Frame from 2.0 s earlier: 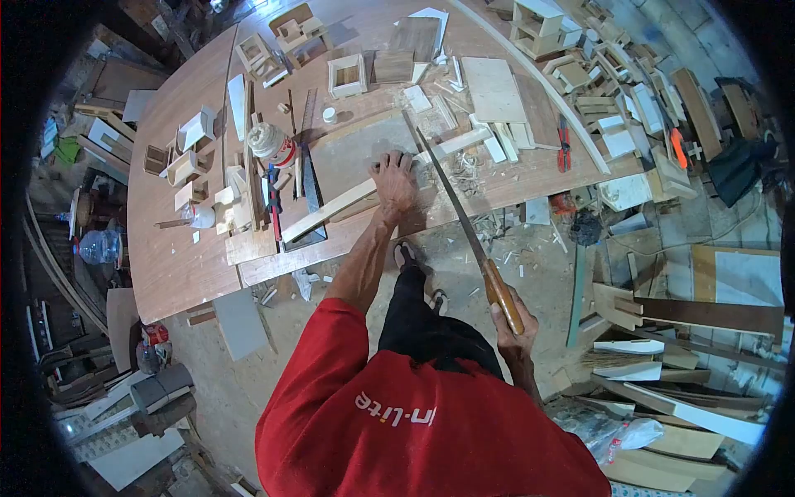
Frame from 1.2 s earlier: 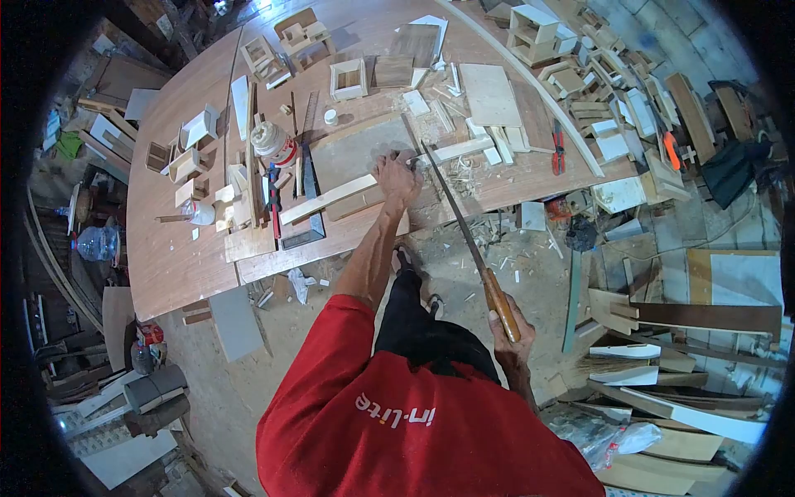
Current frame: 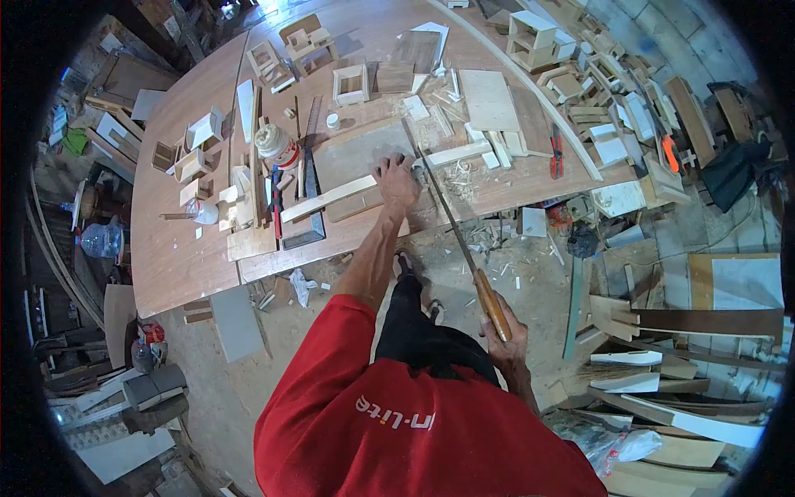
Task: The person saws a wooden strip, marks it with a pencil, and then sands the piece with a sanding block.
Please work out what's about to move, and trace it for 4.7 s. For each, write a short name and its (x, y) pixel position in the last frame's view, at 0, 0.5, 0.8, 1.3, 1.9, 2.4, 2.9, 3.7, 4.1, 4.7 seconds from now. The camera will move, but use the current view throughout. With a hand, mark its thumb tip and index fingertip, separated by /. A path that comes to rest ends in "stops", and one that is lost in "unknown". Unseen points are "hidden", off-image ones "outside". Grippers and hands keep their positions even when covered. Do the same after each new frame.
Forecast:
hand saw with wooden handle: (466, 251) (463, 239) (459, 237) (459, 245) (454, 229) (454, 228) (449, 211) (450, 224) (443, 205) (446, 211)
right hand: (483, 321)/(494, 295) (485, 304)/(493, 281) (477, 302)/(487, 279) (479, 319)/(489, 295) (477, 302)/(488, 276) (479, 300)/(485, 276) (470, 279)/(479, 253) (467, 282)/(474, 261) (460, 275)/(469, 251) (465, 273)/(472, 249)

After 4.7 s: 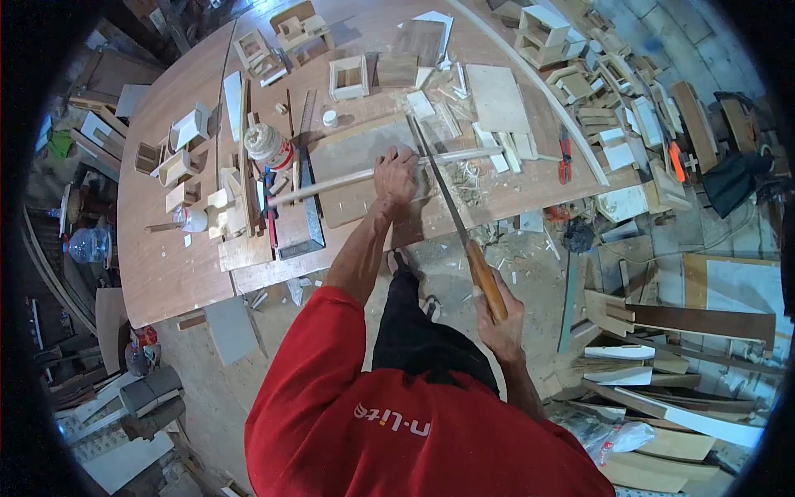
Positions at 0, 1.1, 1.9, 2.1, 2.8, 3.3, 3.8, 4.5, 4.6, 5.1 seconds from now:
hand saw with wooden handle: (460, 225) (468, 237) (467, 240) (460, 229) (474, 253) (490, 255) (482, 259) (480, 262) stops
right hand: (479, 291)/(487, 266) (488, 306)/(498, 280) (482, 297)/(490, 272) (482, 299)/(490, 274) (494, 326)/(505, 304) (503, 330)/(514, 309) (497, 330)/(509, 308) stops

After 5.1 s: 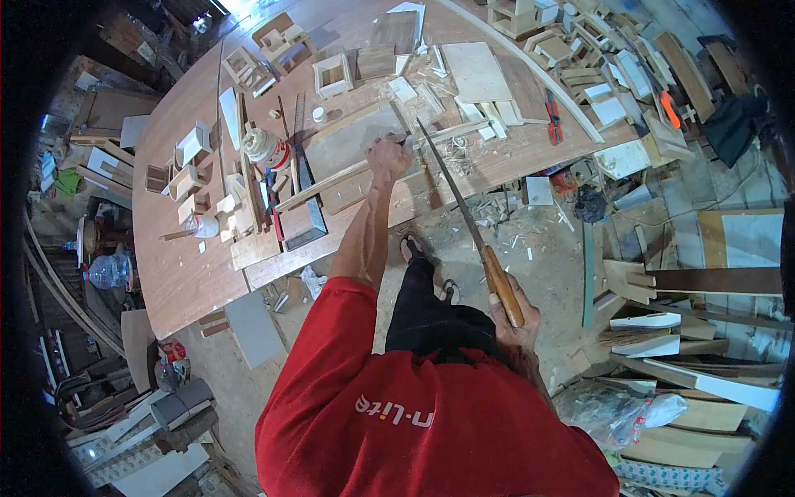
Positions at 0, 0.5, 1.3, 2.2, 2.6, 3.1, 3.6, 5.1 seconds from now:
hand saw with wooden handle: (473, 227) (465, 233) (454, 206) (446, 192) (445, 199) (447, 192) (442, 188) (467, 210)
left hand: (412, 140)/(406, 139) (413, 141)/(406, 140) (410, 149)/(408, 142) (403, 163)/(401, 143) stops
right hand: (493, 296)/(505, 273) (485, 301)/(496, 277) (472, 271)/(481, 248) (467, 259)/(475, 233) (468, 267)/(478, 241) (468, 262)/(475, 237) (462, 255)/(472, 229) (488, 285)/(497, 262)

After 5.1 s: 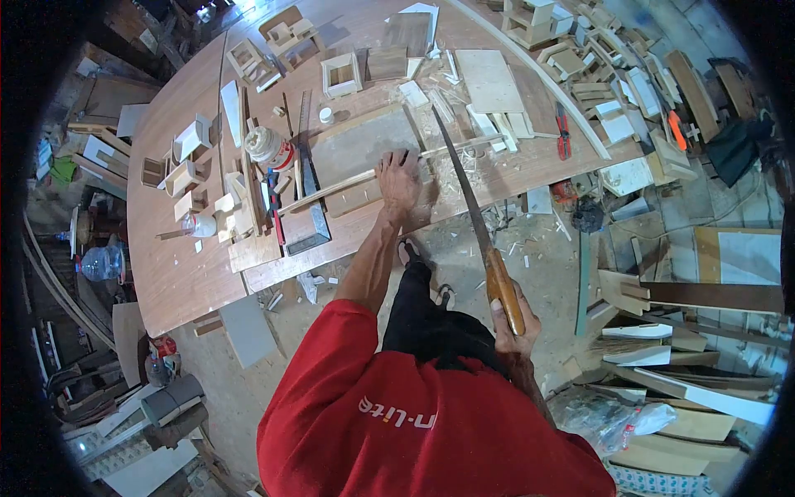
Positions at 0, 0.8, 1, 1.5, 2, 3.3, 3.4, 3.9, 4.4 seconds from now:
hand saw with wooden handle: (479, 226) (469, 233) (470, 236) (465, 227) (455, 206) (469, 238) (457, 213) (452, 198) (450, 199)
right hand: (497, 302)/(507, 280) (488, 298)/(500, 273) (489, 304)/(501, 278) (482, 291)/(494, 265) (475, 270)/(485, 245) (487, 307)/(499, 281) (476, 284)/(486, 258) (469, 260)/(479, 236) (470, 261)/(477, 231)

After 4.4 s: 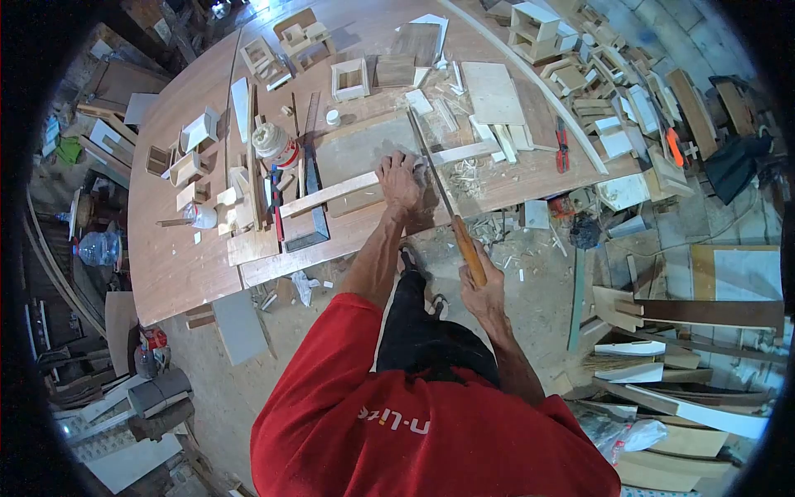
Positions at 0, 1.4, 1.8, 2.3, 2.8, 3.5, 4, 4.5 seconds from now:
hand saw with wooden handle: (448, 204) (496, 160) (461, 116) (460, 123) stops
long pale wooden strip: (386, 174) (351, 180) (351, 180) (341, 184) (353, 181) (347, 177) stops
short pale wooden piece: hidden (459, 146) (440, 142) (416, 132) (404, 183) (402, 186) (392, 185) (394, 187)
red utility knife: (562, 145) (562, 145) (562, 145) (562, 145) (562, 135) (564, 156) (569, 156) (424, 194)
left hand: (416, 174)/(414, 160) (451, 165)/(445, 146) (428, 140)/(437, 125) (409, 136)/(402, 128) (394, 188)/(393, 173) (392, 193)/(394, 176) (390, 192)/(393, 179) (395, 196)/(395, 182)
right hand: (465, 265)/(473, 236) (494, 214)/(512, 190) (451, 187)/(471, 152) (534, 154)/(546, 144) (563, 141)/(574, 149) (560, 158)/(568, 163) (559, 157)/(568, 159) (424, 210)/(430, 206)

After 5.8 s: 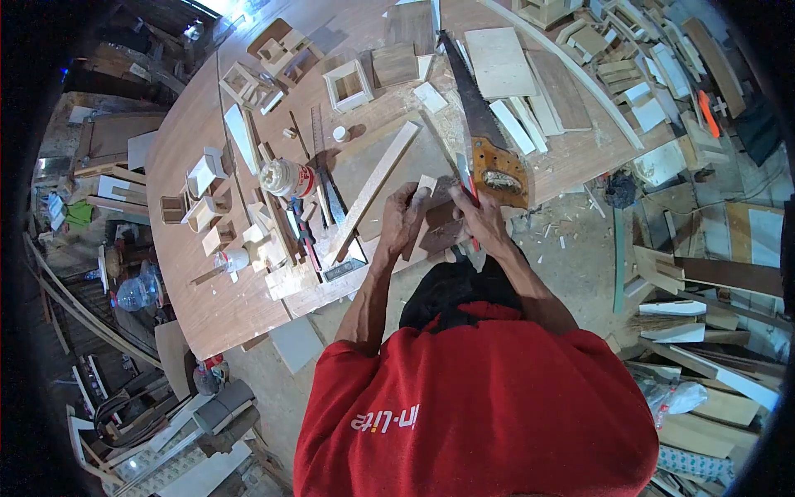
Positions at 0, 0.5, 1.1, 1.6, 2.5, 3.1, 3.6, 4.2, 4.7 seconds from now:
short pale wooden piece: (417, 214) (408, 217) (421, 183) (451, 141) (418, 104) (403, 134) (411, 134) (423, 113) (406, 105)
red utility knife: (470, 196) (437, 159) (441, 177) stops
long wooden sanding block: (562, 92) (562, 92) (555, 85) (563, 81) (446, 154) (466, 95) (467, 120) (443, 126) (430, 120)
left hand: (424, 192)/(428, 196) (412, 217)/(417, 217) (413, 175)/(430, 179) (445, 128)/(449, 115) (416, 97)/(416, 83) (397, 124)/(418, 112) (400, 122)/(411, 119) (421, 103)/(423, 85) (396, 101)/(387, 86)
right hand: (453, 192)/(455, 200) (432, 165)/(439, 168) (541, 100)/(566, 85) (562, 97)/(566, 90) (458, 168)/(465, 140) (471, 97)/(472, 81) (476, 129)/(472, 117) (450, 149)/(449, 124) (440, 129)/(442, 130)

